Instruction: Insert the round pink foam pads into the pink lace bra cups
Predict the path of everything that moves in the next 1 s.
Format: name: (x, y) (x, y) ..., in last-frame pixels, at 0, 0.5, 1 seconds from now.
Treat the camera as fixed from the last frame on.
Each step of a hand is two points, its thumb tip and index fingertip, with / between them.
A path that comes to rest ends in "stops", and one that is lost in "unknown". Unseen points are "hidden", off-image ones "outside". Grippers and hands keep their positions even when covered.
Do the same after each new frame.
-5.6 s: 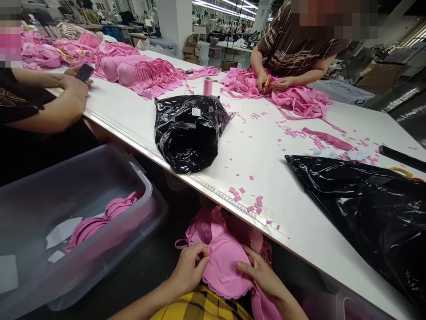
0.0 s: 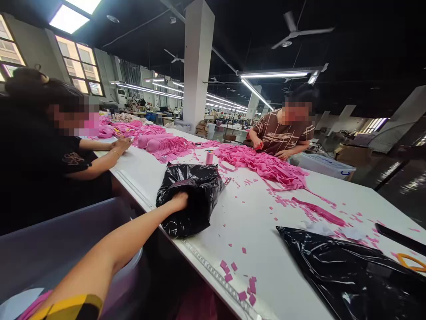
round pink foam pad: hidden (190, 218) outside
small black plastic bag with white label: (191, 196) (200, 203) (198, 198)
left hand: (194, 200)/(193, 195) (194, 221)/(193, 224) outside

